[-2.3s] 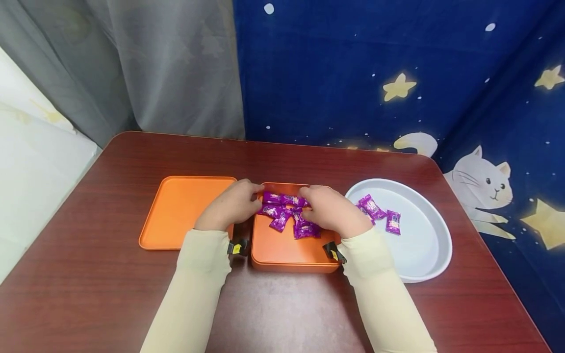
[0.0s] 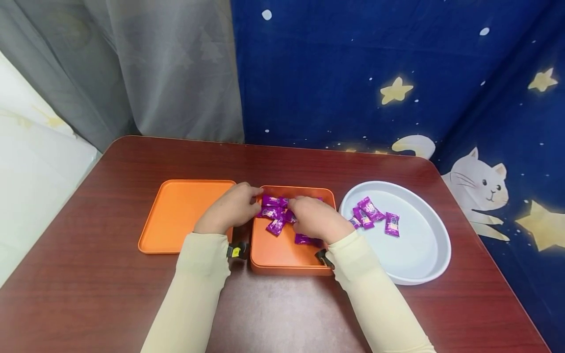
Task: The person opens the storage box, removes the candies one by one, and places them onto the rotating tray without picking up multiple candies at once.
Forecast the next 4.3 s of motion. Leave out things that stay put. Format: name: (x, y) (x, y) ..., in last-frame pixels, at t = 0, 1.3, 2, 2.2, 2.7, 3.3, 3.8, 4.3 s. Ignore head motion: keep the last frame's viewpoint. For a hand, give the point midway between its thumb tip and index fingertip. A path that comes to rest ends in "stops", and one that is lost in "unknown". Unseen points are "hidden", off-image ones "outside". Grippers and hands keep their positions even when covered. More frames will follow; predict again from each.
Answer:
purple wrapped candy: (290, 217) (303, 203) (332, 195) (342, 192) (353, 193) (362, 198) (359, 202) (357, 207)
right hand: (286, 219) (297, 209) (325, 198) (334, 197) (346, 197) (356, 204) (354, 208) (354, 211)

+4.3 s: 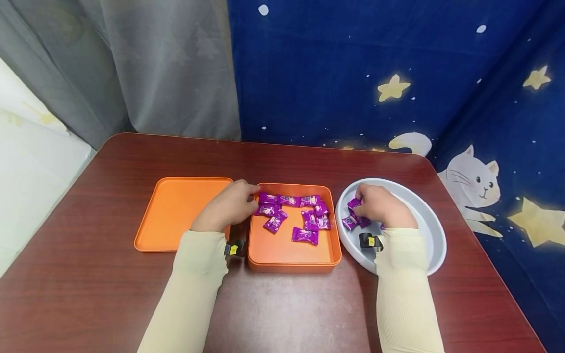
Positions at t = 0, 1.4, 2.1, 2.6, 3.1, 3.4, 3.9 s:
right hand: (351, 209) (342, 197) (309, 200) (294, 207) (295, 216) (294, 218) (289, 220)

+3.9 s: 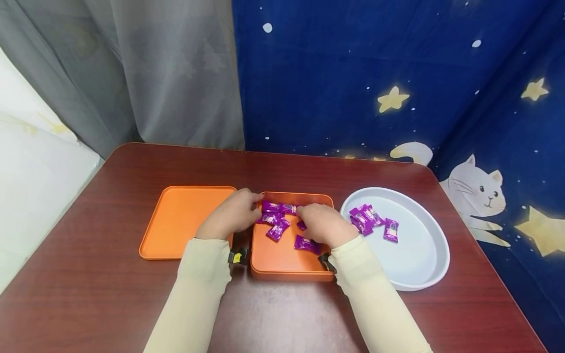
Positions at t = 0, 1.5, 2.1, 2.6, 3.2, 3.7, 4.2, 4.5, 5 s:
purple wrapped candy: (303, 226) (300, 226) (300, 224) (299, 224) (299, 221) (303, 217) (316, 209) (334, 206) (359, 201)
right hand: (292, 228) (291, 228) (291, 225) (290, 225) (290, 221) (292, 220) (306, 213) (325, 206) (351, 203)

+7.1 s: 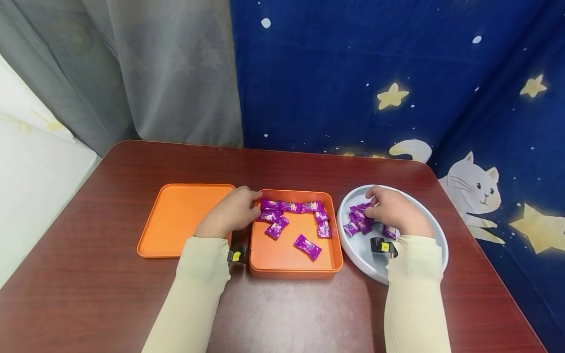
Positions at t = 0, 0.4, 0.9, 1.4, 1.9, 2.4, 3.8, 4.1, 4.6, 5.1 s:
purple wrapped candy: (307, 247) (307, 247) (307, 247) (307, 247) (307, 247) (310, 250) (303, 232) (301, 230) (299, 224) (300, 221)
right hand: (361, 207) (352, 203) (322, 205) (298, 216) (291, 229) (291, 240) (300, 236) (294, 232) (292, 226) (291, 222)

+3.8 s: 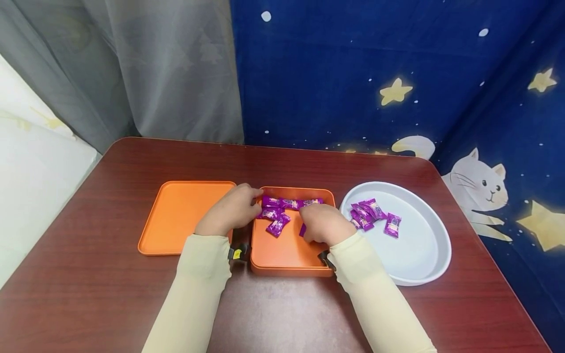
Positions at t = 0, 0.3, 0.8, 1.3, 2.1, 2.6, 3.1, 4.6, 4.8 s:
purple wrapped candy: (304, 230) (302, 228) (300, 222) (301, 219) (313, 211) (332, 204) (353, 196) (381, 206) (381, 207)
right hand: (301, 234) (295, 230) (293, 224) (292, 220) (306, 215) (324, 208) (346, 200) (377, 210) (377, 211)

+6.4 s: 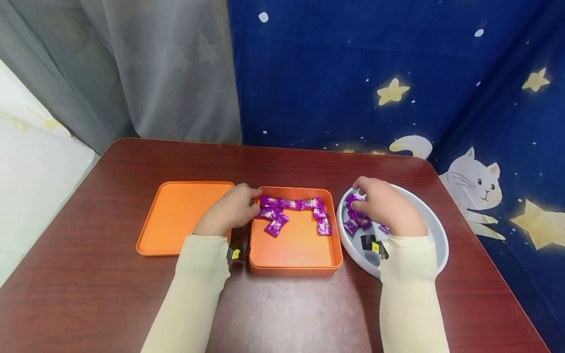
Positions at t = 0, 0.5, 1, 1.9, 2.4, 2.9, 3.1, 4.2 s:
purple wrapped candy: (311, 203) (311, 203) (311, 203) (300, 206) (298, 216) (296, 224) (296, 224) (298, 218)
right hand: (348, 199) (320, 201) (297, 207) (291, 212) (289, 217) (291, 228) (291, 228) (293, 223)

